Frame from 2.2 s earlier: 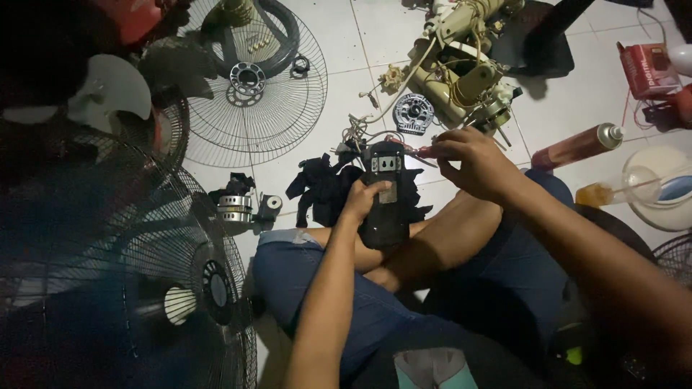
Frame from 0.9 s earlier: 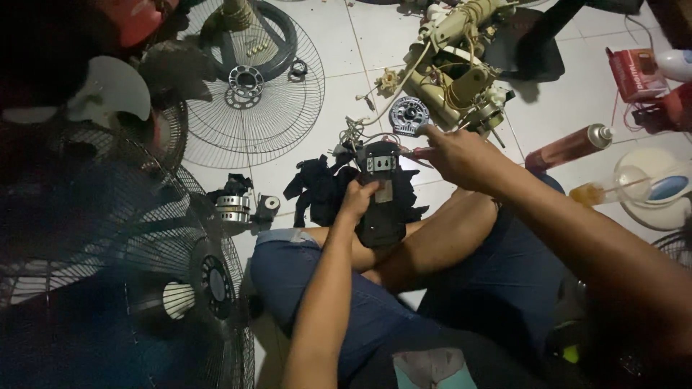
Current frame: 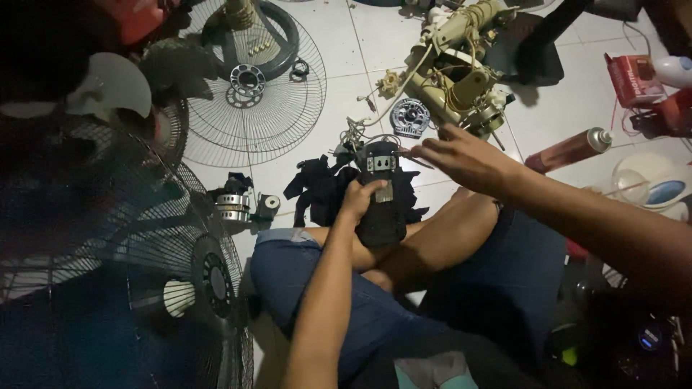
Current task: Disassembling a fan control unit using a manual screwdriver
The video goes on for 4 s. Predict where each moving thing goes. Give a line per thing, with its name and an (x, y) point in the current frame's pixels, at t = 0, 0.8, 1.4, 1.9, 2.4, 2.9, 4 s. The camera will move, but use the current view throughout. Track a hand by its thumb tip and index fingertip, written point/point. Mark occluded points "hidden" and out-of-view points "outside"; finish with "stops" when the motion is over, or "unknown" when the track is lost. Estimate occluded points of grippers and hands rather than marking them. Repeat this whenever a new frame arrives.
right hand: (433, 168)/(415, 150) (425, 146)/(429, 142) (413, 156)/(422, 124) (420, 160)/(413, 141) (416, 184)/(401, 179) (418, 159)/(420, 154) (424, 156)/(420, 159)

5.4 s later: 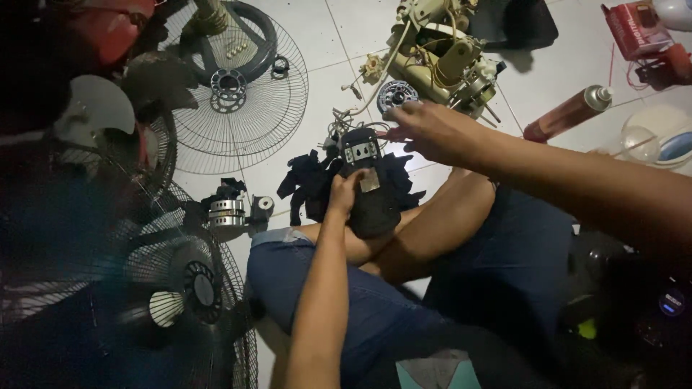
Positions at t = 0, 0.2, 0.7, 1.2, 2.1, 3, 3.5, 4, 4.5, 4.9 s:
red-handled screwdriver: (394, 134) (397, 136) (395, 132) (387, 113) (392, 90) (392, 104) (394, 110) stops
left hand: (372, 173)/(370, 170) (374, 171)/(371, 169) (371, 171)/(369, 168) (360, 171)/(361, 168) (365, 173)/(365, 169) (369, 162)/(363, 163) stops
right hand: (398, 142)/(393, 127) (390, 137)/(406, 124) (392, 138)/(394, 120) (380, 114)/(395, 91) (393, 91)/(397, 82) (396, 104)/(391, 92) (400, 122)/(388, 97) (397, 112)/(397, 89) (408, 117)/(398, 111) (404, 110)/(399, 99)

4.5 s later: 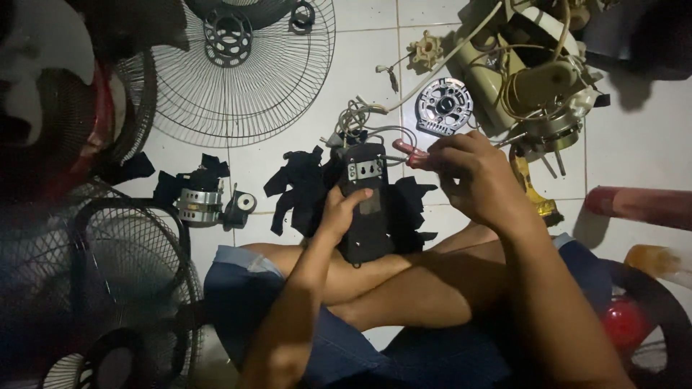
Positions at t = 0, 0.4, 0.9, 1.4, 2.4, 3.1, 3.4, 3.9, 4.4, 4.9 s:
red-handled screwdriver: (422, 160) (422, 163) (424, 164) (423, 167) (432, 179) (413, 140) (414, 139) (399, 142) (412, 135) (403, 138)
right hand: (436, 173)/(426, 162) (432, 167)/(432, 148) (438, 161)/(441, 158) (419, 181)/(435, 155) (445, 200)/(448, 178) (388, 159)/(405, 155) (388, 157)/(403, 152) (390, 167)/(402, 148) (394, 156)/(408, 149) (391, 164)/(406, 146)

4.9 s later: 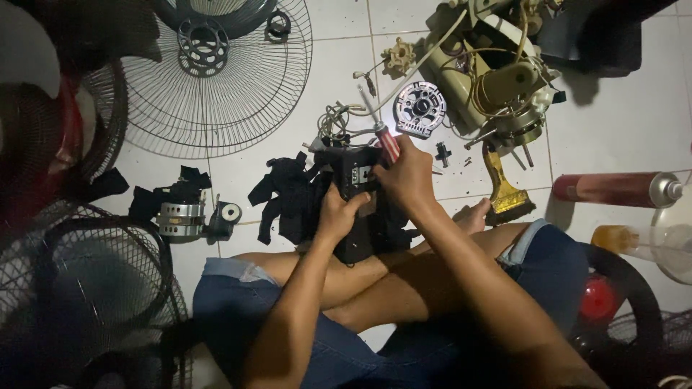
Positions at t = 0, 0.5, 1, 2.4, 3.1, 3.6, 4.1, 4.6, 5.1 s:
red-handled screwdriver: (387, 140) (416, 147) (399, 163) (388, 161) (387, 164) (386, 166) (413, 152) (372, 154) (357, 156)
left hand: (369, 197)/(359, 184) (355, 185)/(351, 178) (349, 186)/(346, 183) (351, 181)/(352, 178) (351, 182)/(352, 184) (353, 177)/(348, 180) (355, 183)/(354, 182) stops
right hand: (377, 166)/(390, 148) (420, 166)/(422, 139) (403, 165)/(416, 153) (398, 177)/(378, 160) (394, 170)/(389, 143) (393, 179)/(389, 155) (421, 168)/(416, 153) (370, 167)/(376, 150) (366, 165)/(369, 151)

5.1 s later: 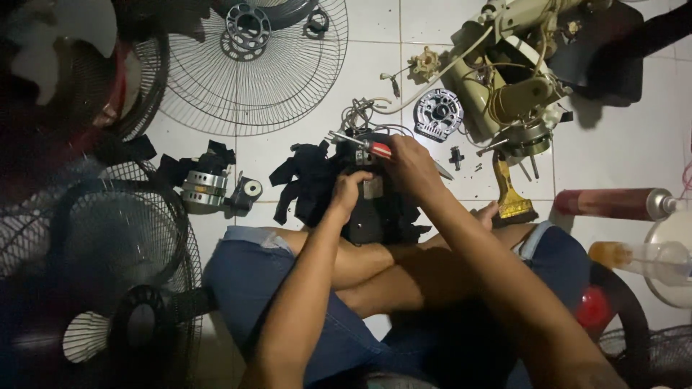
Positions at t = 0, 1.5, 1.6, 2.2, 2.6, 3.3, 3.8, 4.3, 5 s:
red-handled screwdriver: (377, 149) (453, 122) (426, 136) (368, 143) (419, 149) (404, 151) (400, 150) (385, 152) (385, 151)
left hand: (373, 175)/(373, 175) (380, 174)/(374, 173) (376, 174)/(370, 175) (353, 187)/(354, 187) (369, 178)/(367, 176) (376, 174)/(374, 169) (372, 177)/(373, 174) (381, 173)/(375, 167) (382, 167)/(376, 170)
right hand: (384, 158)/(389, 145) (431, 141)/(444, 138) (402, 148)/(417, 144) (365, 158)/(372, 142) (425, 158)/(431, 142) (402, 156)/(409, 148) (398, 164)/(396, 150) (387, 159)/(392, 146) (391, 164)/(384, 142)

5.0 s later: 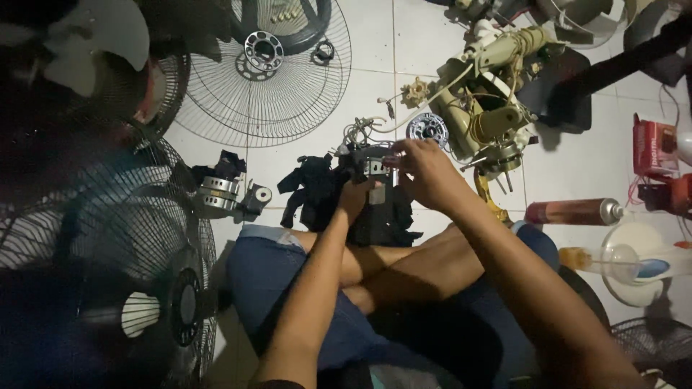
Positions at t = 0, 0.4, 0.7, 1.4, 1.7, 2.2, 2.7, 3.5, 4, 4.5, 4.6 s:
red-handled screwdriver: (394, 161) (392, 159) (390, 161) (390, 161) (392, 165) (396, 163) (399, 168) (380, 154) (427, 148) (444, 163) (445, 163)
right hand: (399, 172)/(394, 153) (391, 165)/(387, 145) (400, 169)/(386, 153) (395, 174)/(386, 155) (398, 175)/(393, 153) (398, 171)/(399, 153) (407, 177)/(409, 160) (367, 165)/(379, 157) (406, 161)/(417, 157) (438, 175)/(446, 170) (438, 175)/(447, 170)

